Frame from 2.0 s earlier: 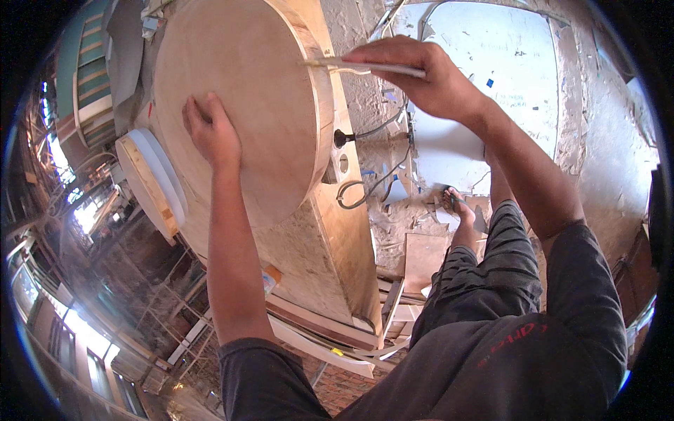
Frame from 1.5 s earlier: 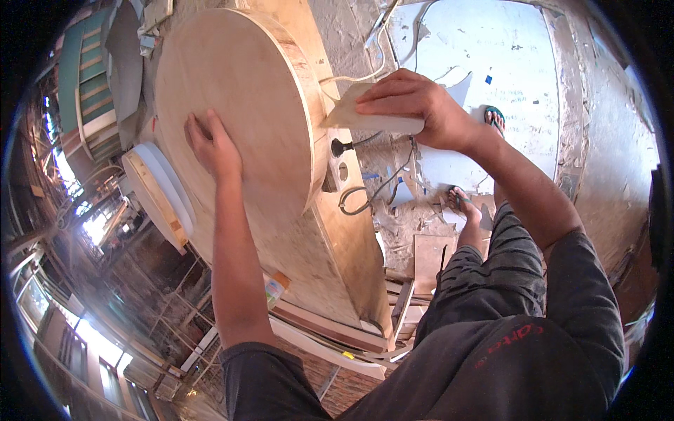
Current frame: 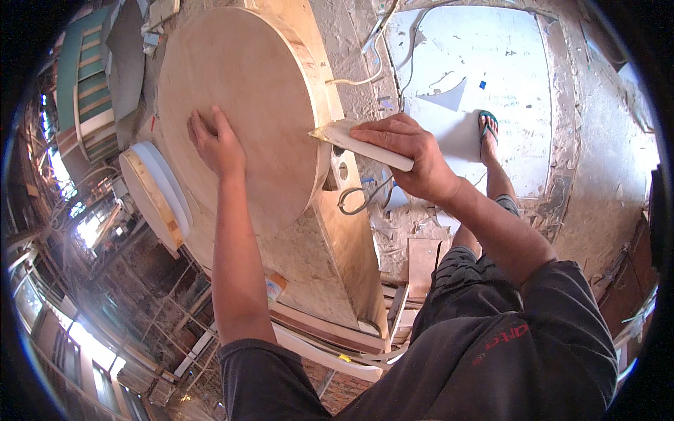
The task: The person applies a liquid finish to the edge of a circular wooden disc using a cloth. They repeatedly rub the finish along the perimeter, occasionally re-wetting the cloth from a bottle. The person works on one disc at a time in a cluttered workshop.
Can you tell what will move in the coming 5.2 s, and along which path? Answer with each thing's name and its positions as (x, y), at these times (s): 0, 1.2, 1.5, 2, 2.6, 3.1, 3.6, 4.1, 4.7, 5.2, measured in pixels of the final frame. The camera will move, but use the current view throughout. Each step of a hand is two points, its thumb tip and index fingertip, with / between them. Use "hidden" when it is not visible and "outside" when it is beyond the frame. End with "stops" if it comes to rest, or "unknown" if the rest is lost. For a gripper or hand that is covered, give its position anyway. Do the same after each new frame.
flat glue-stained spreader sheet: (360, 144) (277, 3) (299, 13) (322, 27) (361, 3) (265, 2) outside outside (378, 157) (365, 135)
left hand: (217, 107)/(194, 110) (220, 128)/(197, 126) (218, 129)/(196, 130) (219, 130)/(197, 128) (221, 124)/(199, 125) (228, 126)/(201, 123) unknown
right hand: (380, 154)/(355, 134) (289, 2)/(271, 4) (311, 8)/(291, 10) (345, 21)/(310, 21) (368, 5)/(367, 9) outside outside outside (385, 172)/(381, 153) (373, 150)/(362, 131)

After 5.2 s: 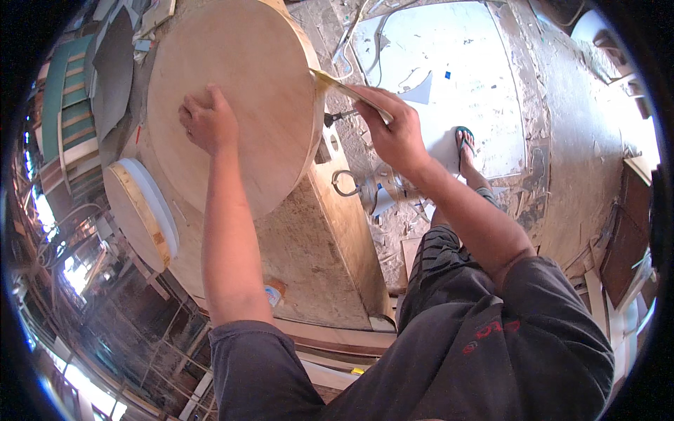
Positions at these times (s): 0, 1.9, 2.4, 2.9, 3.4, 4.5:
flat glue-stained spreader sheet: (351, 94) (453, 24) (324, 136) (238, 296) (211, 363) (153, 310)
clear plastic bottle of yellowish liquid: (273, 295) (273, 295) (273, 295) (254, 280) (265, 319) (258, 319)
left hand: (212, 87)/(185, 99) (278, 162)/(253, 166) (294, 289)/(289, 306) (259, 284)/(246, 282) (275, 333)/(254, 314) (266, 325)/(244, 318)
right hand: (359, 108)/(348, 90) (466, 21)/(444, 2) (334, 124)/(310, 120) (259, 310)/(244, 291) (221, 364)/(205, 363) (182, 327)/(158, 300)

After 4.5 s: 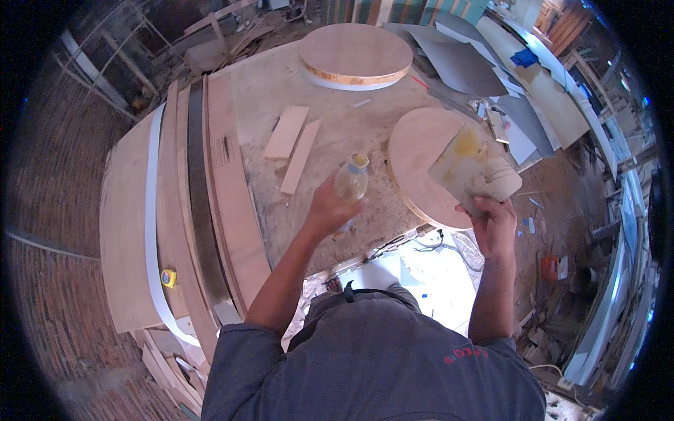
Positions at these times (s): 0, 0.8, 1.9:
flat glue-stained spreader sheet: (474, 171) (343, 228) (142, 234)
clear plastic bottle of yellowish liquid: (350, 187) hidden (166, 245)
left hand: (367, 201)/(353, 175) (360, 237)/(339, 217) (164, 236)/(154, 236)
right hand: (476, 193)/(473, 173) (405, 266)/(372, 229) (422, 340)/(426, 334)

